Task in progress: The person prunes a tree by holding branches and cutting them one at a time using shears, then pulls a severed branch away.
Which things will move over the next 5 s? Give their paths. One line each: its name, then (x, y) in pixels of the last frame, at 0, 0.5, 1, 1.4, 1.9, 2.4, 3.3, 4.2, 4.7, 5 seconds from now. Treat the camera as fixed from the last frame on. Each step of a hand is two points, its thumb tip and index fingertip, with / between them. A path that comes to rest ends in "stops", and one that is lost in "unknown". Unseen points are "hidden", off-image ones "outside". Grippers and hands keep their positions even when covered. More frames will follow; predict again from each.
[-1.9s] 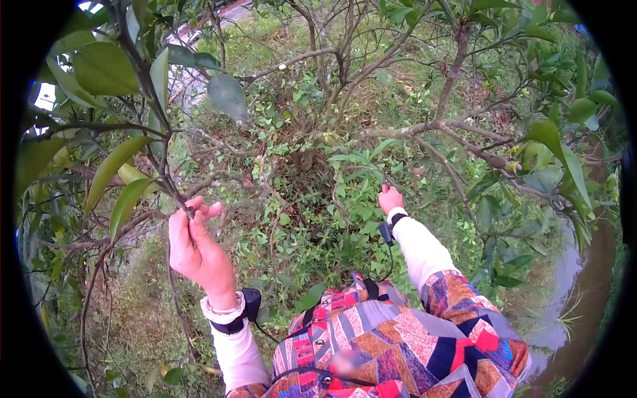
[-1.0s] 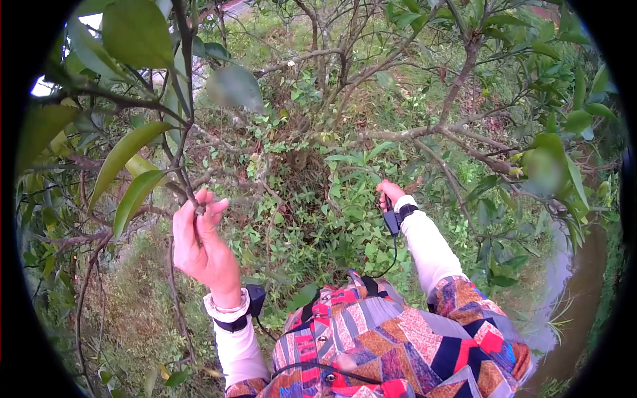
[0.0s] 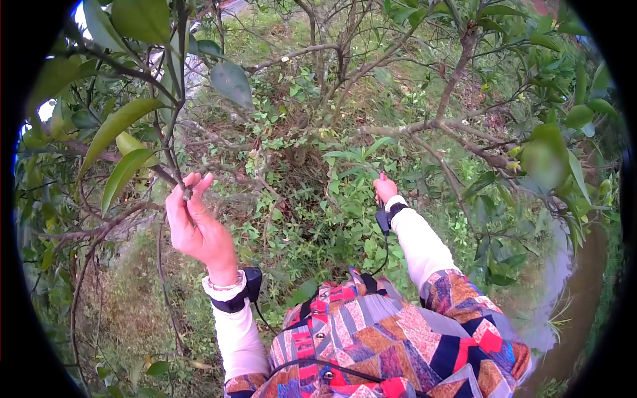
red and black pruning shears: (381, 184) (378, 201) (377, 193) (370, 189) (376, 187) (379, 193) (388, 183) stops
forked branch with large green leaves: (180, 105) (206, 104) (191, 109) (172, 111) (178, 108) (172, 110) (173, 120) (161, 134) (160, 136) (166, 128)
left hand: (190, 188)/(188, 175) (201, 191)/(200, 173) (192, 181)/(192, 166) (185, 175)/(191, 161) (184, 177)/(190, 165) (186, 179)/(189, 166) (188, 183)/(189, 172) (182, 190)/(185, 178) (180, 199)/(183, 186) (183, 193)/(187, 181)
right hand: (375, 179)/(375, 185) (371, 192)/(372, 197) (369, 182)/(371, 187) (368, 171)/(369, 179) (370, 182)/(369, 190) (372, 188)/(374, 193) (385, 186)/(393, 189) (386, 184)/(392, 182) (384, 189)/(390, 186) (380, 182)/(389, 184)

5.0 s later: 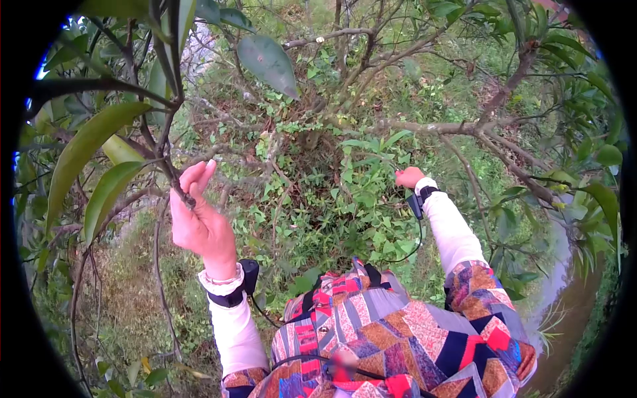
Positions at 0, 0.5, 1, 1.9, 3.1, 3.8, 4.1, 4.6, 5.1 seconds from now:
red and black pruning shears: (398, 174) (384, 185) (407, 192) (468, 237) (466, 226) (468, 224) (466, 225) (466, 228) (472, 223)
forked branch with large green leaves: (175, 106) (187, 89) (216, 76) (232, 59) (223, 91) (202, 105) (209, 98) (207, 95) (209, 86)
left hand: (191, 180)/(196, 165) (196, 153)/(201, 142) (208, 154)/(213, 144) (220, 166)/(220, 149) (216, 168)/(217, 162) (207, 173)/(210, 168) (213, 168)/(216, 165) (212, 168)/(213, 158) (211, 163)/(216, 157)
right hand: (395, 175)/(403, 177) (381, 190)/(386, 191) (398, 192)/(402, 194) (457, 235)/(469, 235) (466, 222)/(455, 217) (469, 216)/(459, 213) (462, 219)/(459, 218) (464, 232)/(458, 225) (479, 234)/(473, 226)

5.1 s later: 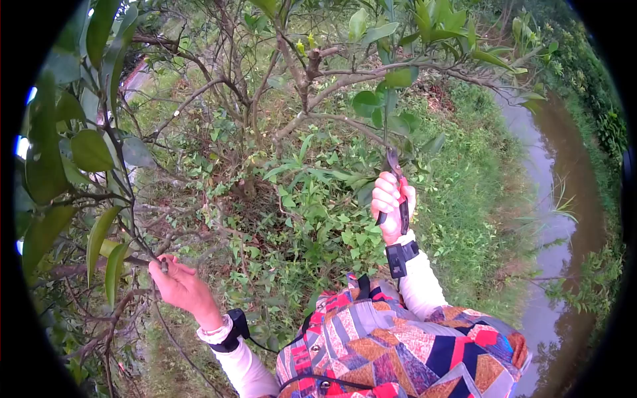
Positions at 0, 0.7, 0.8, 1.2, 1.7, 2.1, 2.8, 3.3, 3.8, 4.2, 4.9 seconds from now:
forked branch with large green leaves: (131, 203) (137, 215) (140, 214) (140, 204) (139, 206) (138, 206) (139, 206) (140, 207) (136, 199) (142, 204) (145, 196)
right hand: (408, 185)/(398, 182) (394, 178)/(385, 175) (394, 176)/(387, 174) (394, 179)/(389, 179) (399, 172)/(391, 171) (397, 171)/(393, 173) (400, 174)/(391, 172) (399, 166)/(392, 165) (394, 182)/(394, 183) (401, 169)/(392, 168) (402, 166)/(392, 163)

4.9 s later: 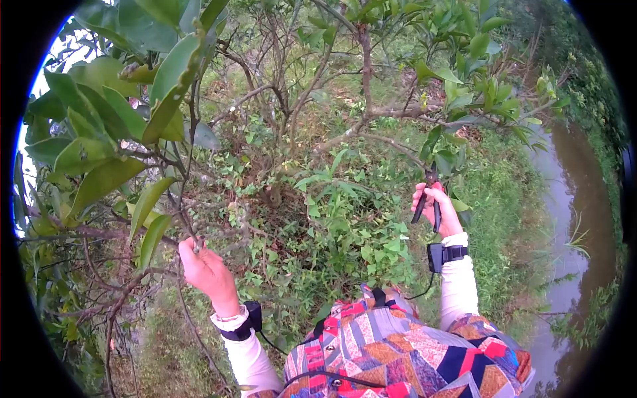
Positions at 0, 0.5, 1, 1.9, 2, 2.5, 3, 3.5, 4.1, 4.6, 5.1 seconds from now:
red and black pruning shears: (431, 191) (424, 196) (423, 197) (423, 197) (424, 200) (425, 214) (426, 202) (424, 200) (427, 200) (424, 196) (429, 190)
forked branch with large green leaves: (185, 177) (180, 179) (176, 177) (173, 179) (174, 177) (177, 183) (176, 186) (180, 188) (185, 178) (181, 186) (177, 205)
right hand: (430, 186)/(421, 183) (420, 191)/(417, 188) (419, 194)/(417, 190) (417, 200)/(415, 190) (419, 202)/(416, 191) (419, 218)/(415, 207) (427, 204)/(417, 196) (430, 200)/(422, 195) (432, 198)/(420, 194) (425, 192)/(414, 190) (431, 187)/(420, 182)

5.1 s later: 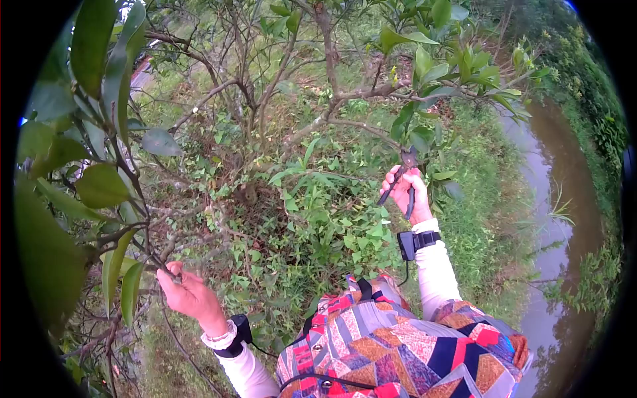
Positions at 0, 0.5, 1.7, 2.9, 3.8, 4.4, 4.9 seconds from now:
red and black pruning shears: (405, 174) (403, 178) (402, 178) (396, 178) (313, 200) (307, 204) (271, 235)
forked branch with large green leaves: (147, 222) (144, 222) (148, 225) (149, 225) (131, 211) (207, 168) (207, 168)
left hand: (172, 266)/(171, 262) (169, 263)/(173, 262) (170, 263)/(173, 260) (172, 263)/(176, 262) (162, 261)/(167, 260) (201, 252)/(184, 234) (275, 268)/(263, 262)
right hand: (407, 171)/(395, 167) (402, 177)/(396, 173) (400, 172)/(391, 178) (389, 171)/(385, 176) (312, 199)/(303, 205) (304, 205)/(296, 209) (266, 245)/(259, 248)

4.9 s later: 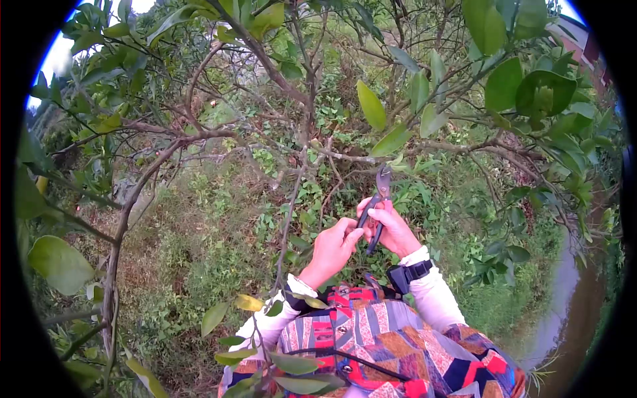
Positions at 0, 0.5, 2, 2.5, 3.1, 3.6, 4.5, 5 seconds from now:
red and black pruning shears: (379, 202) (352, 212) (323, 210) (310, 188) (305, 181) (305, 183) (319, 218) (343, 208)
long thin branch with yellowish leaves: (284, 249) (284, 249) (284, 249) (245, 257) (248, 263) (248, 267) hidden hidden
left hand: (357, 228)/(351, 216) (332, 232)/(324, 236) (316, 234)/(304, 223) (246, 217)/(259, 206) (254, 224)/(279, 232) (253, 231)/(276, 240) (241, 226)/(264, 226) (311, 227)/(291, 172)
right hand: (373, 207)/(362, 204) (354, 226)/(344, 220) (343, 242)/(317, 217) (333, 228)/(307, 196) (325, 215)/(303, 190) (325, 219)/(301, 192) (339, 238)/(320, 221) (356, 228)/(343, 209)

